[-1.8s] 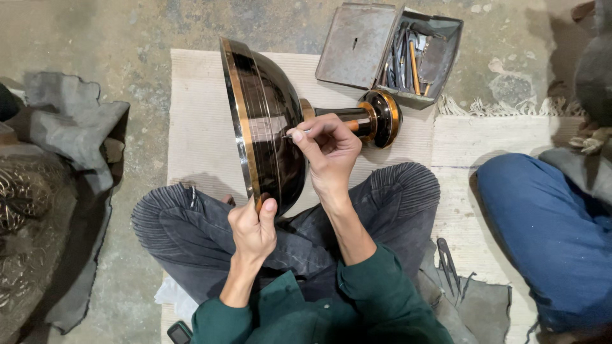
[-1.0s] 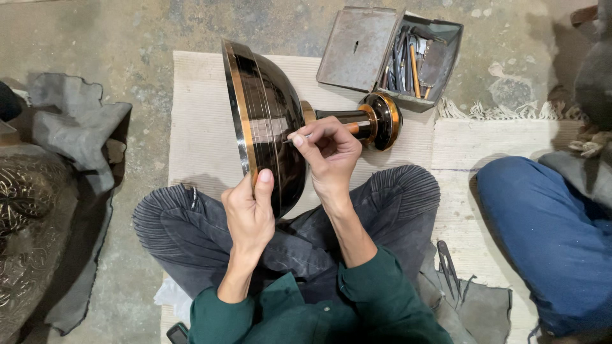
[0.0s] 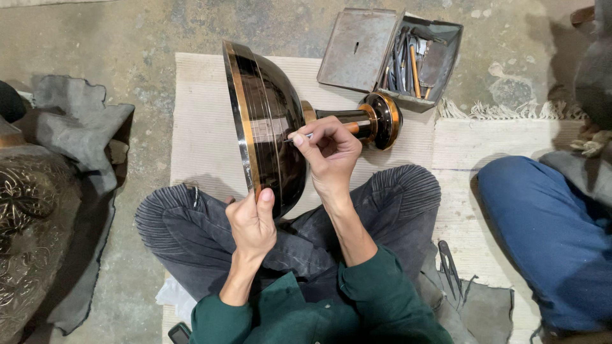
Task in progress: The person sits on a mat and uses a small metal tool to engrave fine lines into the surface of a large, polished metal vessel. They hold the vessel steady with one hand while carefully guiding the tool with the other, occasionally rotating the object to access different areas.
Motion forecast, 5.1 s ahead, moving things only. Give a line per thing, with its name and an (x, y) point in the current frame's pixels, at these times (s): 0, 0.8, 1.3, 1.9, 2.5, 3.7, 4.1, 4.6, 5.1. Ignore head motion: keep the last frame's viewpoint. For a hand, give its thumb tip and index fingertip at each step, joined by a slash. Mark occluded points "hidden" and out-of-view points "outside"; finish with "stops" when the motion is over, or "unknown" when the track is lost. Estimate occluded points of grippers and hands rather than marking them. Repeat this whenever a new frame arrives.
small engraving tool with orange handle: (321, 134) (321, 132) (322, 134) (321, 121) (319, 120) (322, 119) (318, 124) stops
left hand: (268, 188)/(270, 201) (273, 199)/(272, 206) (267, 186)/(271, 193) (268, 189)/(271, 194) (268, 197)/(268, 208) (272, 191)/(274, 185) (268, 191)/(270, 179) (265, 172)/(271, 172) (273, 193)/(271, 188)
right hand: (296, 136)/(312, 143) (297, 135)/(312, 143) (297, 136)/(312, 143) (298, 122)/(311, 129) (294, 121)/(310, 131) (297, 120)/(312, 130) (293, 127)/(310, 137) stops

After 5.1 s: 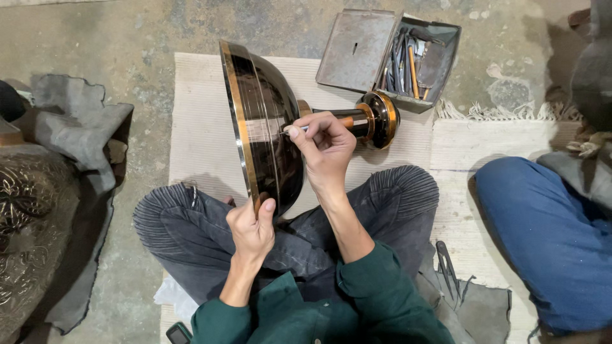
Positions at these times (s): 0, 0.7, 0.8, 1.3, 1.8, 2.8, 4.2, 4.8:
left hand: (271, 193)/(269, 189) (265, 175)/(268, 184) (264, 168)/(266, 185) (270, 194)/(270, 202) (266, 187)/(270, 195) (268, 194)/(268, 206) (264, 191)/(267, 199) (260, 172)/(264, 190)

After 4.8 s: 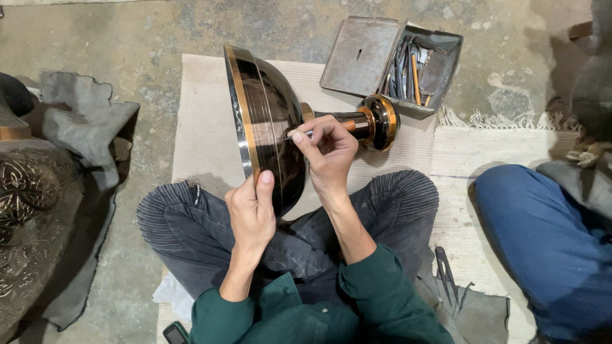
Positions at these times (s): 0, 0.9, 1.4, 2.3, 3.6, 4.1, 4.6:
left hand: (266, 172)/(269, 190) (270, 177)/(272, 193) (277, 191)/(276, 195) (271, 171)/(273, 187) (266, 172)/(270, 190) (273, 197)/(271, 209) (269, 187)/(271, 200)

